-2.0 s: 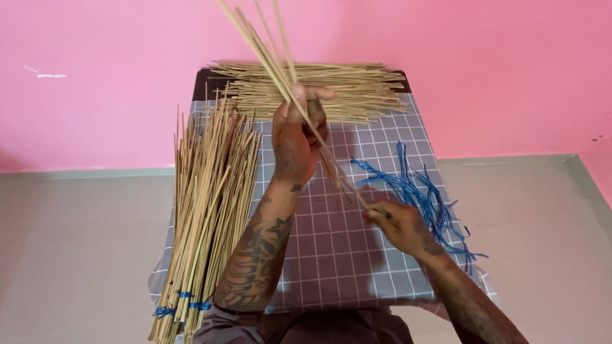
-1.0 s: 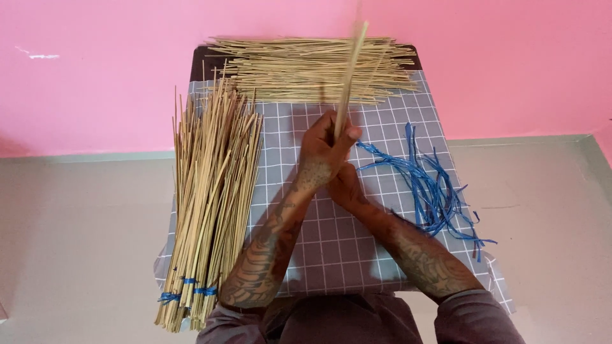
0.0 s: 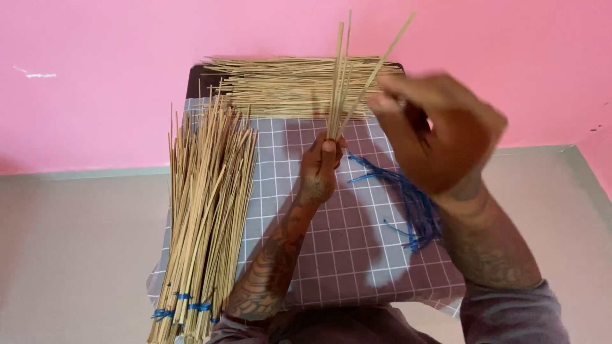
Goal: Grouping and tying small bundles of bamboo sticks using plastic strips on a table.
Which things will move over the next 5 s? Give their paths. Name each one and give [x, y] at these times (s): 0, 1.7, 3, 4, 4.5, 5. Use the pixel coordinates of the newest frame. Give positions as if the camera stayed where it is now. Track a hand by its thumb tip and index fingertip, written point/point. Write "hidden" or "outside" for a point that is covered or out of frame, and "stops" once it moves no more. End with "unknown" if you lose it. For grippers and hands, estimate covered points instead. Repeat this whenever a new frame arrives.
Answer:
handful of bamboo sticks: [336, 117] [320, 118] [325, 121] [321, 121] [330, 121] [333, 122]

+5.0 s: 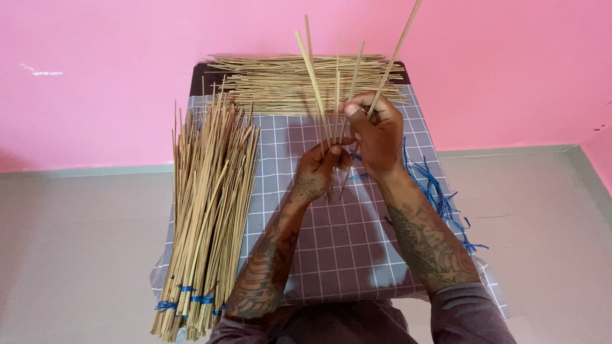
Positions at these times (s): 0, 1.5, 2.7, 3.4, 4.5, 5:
handful of bamboo sticks: [334, 117] [344, 120] [384, 124] [358, 112] [392, 49] [347, 103]
left hand: [336, 145]/[351, 140] [339, 146]/[352, 145] [308, 139]/[322, 132] [314, 142]/[329, 130] [261, 175]/[274, 164] [285, 135]/[298, 122]
right hand: [350, 104]/[351, 101] [340, 85]/[337, 78] [359, 100]/[373, 79] [348, 104]/[332, 96] [360, 47]/[362, 48] [330, 107]/[320, 98]

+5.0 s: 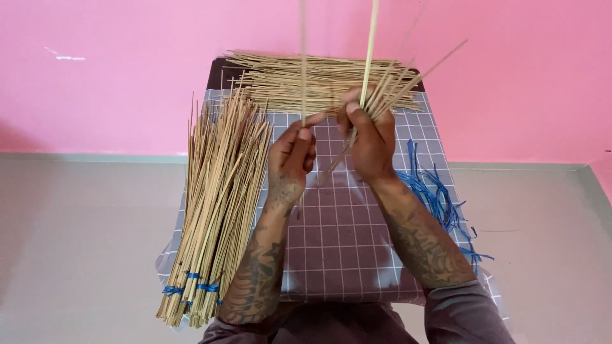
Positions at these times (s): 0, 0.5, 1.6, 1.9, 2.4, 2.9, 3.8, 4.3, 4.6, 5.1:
handful of bamboo sticks: [368, 103] [363, 111] [352, 108] [341, 108] [310, 112] [314, 121] [255, 117] [294, 114] [316, 115] [313, 118]
thin bamboo stick: hidden hidden hidden hidden hidden hidden [411, 136] [437, 110] [358, 98] hidden
left hand: [303, 131]/[317, 120] [311, 129]/[319, 112] [334, 159]/[331, 126] [338, 161]/[344, 162] [313, 154]/[328, 156] [318, 163]/[330, 164] [292, 139]/[293, 129] [331, 151]/[329, 147] [329, 149]/[338, 163] [331, 156]/[326, 170]
right hand: [351, 105]/[342, 97] [354, 100]/[332, 107] [341, 107]/[331, 107] [328, 108]/[321, 113] [391, 109]/[391, 100] [391, 113]/[394, 110] [476, 131]/[472, 127] [400, 126]/[407, 106] [341, 129]/[336, 121] [373, 111]/[372, 104]

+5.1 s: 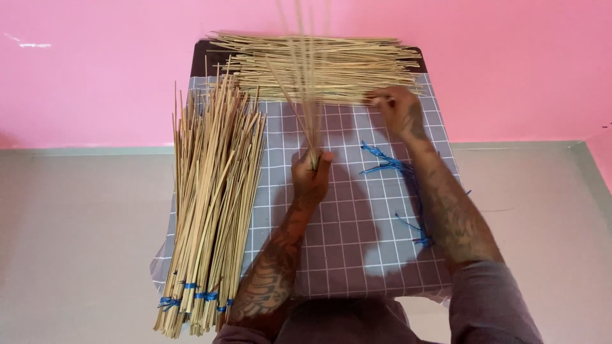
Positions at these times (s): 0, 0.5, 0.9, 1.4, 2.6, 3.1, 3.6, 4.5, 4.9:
handful of bamboo sticks: [310, 113] [310, 115] [310, 114] [290, 110] [289, 104] [327, 109] [319, 107] [291, 109] [290, 108]
thin bamboo stick: hidden hidden hidden hidden [365, 91] [337, 98] hidden hidden hidden
left hand: [330, 154]/[326, 169] [328, 156]/[325, 170] [324, 157]/[325, 168] [304, 161]/[321, 162] [312, 148]/[319, 144] [331, 154]/[328, 160] [331, 155]/[325, 159] [310, 154]/[313, 157] [308, 154]/[312, 155]
right hand: [374, 101]/[372, 93] [415, 99]/[418, 96] [393, 94]/[393, 82] [335, 97]/[335, 93] [362, 100]/[358, 101] [337, 128]/[330, 125] [351, 83]/[352, 77] [366, 80]/[366, 78] [362, 84]/[359, 80]

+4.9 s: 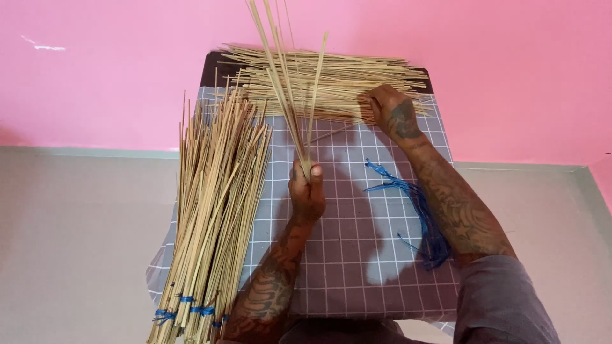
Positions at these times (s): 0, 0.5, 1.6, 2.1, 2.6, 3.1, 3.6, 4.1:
left hand: [314, 169]/[318, 170] [334, 163]/[323, 155] [319, 165]/[329, 162] [311, 160]/[322, 153] [313, 166]/[323, 161] [319, 164]/[319, 163] stops
right hand: [370, 100]/[368, 97] [365, 120]/[357, 121] [354, 126]/[353, 124] [346, 139]/[343, 135] [356, 121]/[355, 108] [355, 124]/[357, 121] [353, 123]/[358, 118] [417, 105]/[415, 97]

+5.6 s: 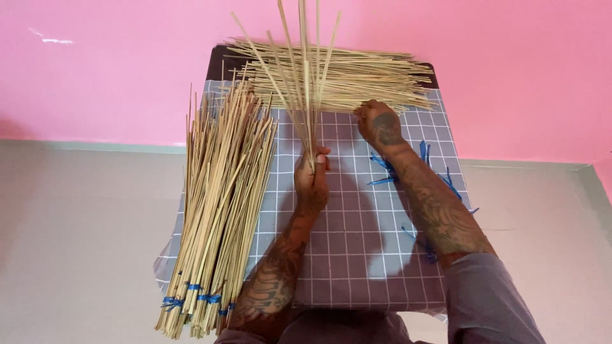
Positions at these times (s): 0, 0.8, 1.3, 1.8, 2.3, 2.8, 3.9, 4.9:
handful of bamboo sticks: [308, 115] [270, 114] [281, 115] [326, 115] [316, 115] [311, 112] [291, 111] [306, 112]
thin bamboo stick: hidden hidden [399, 112] [357, 90] hidden hidden hidden hidden
left hand: [320, 154]/[329, 152] [303, 152]/[304, 148] [316, 152]/[312, 147] [332, 159]/[335, 154] [326, 157]/[328, 166] [323, 155]/[326, 163] [313, 150]/[319, 161] [320, 154]/[324, 161]
right hand: [356, 118]/[356, 113] [329, 122]/[333, 120] [414, 111]/[419, 110] [392, 128]/[393, 121] [392, 79]/[392, 72] [359, 122]/[361, 113] [358, 115]/[358, 117] [357, 112]/[362, 109]

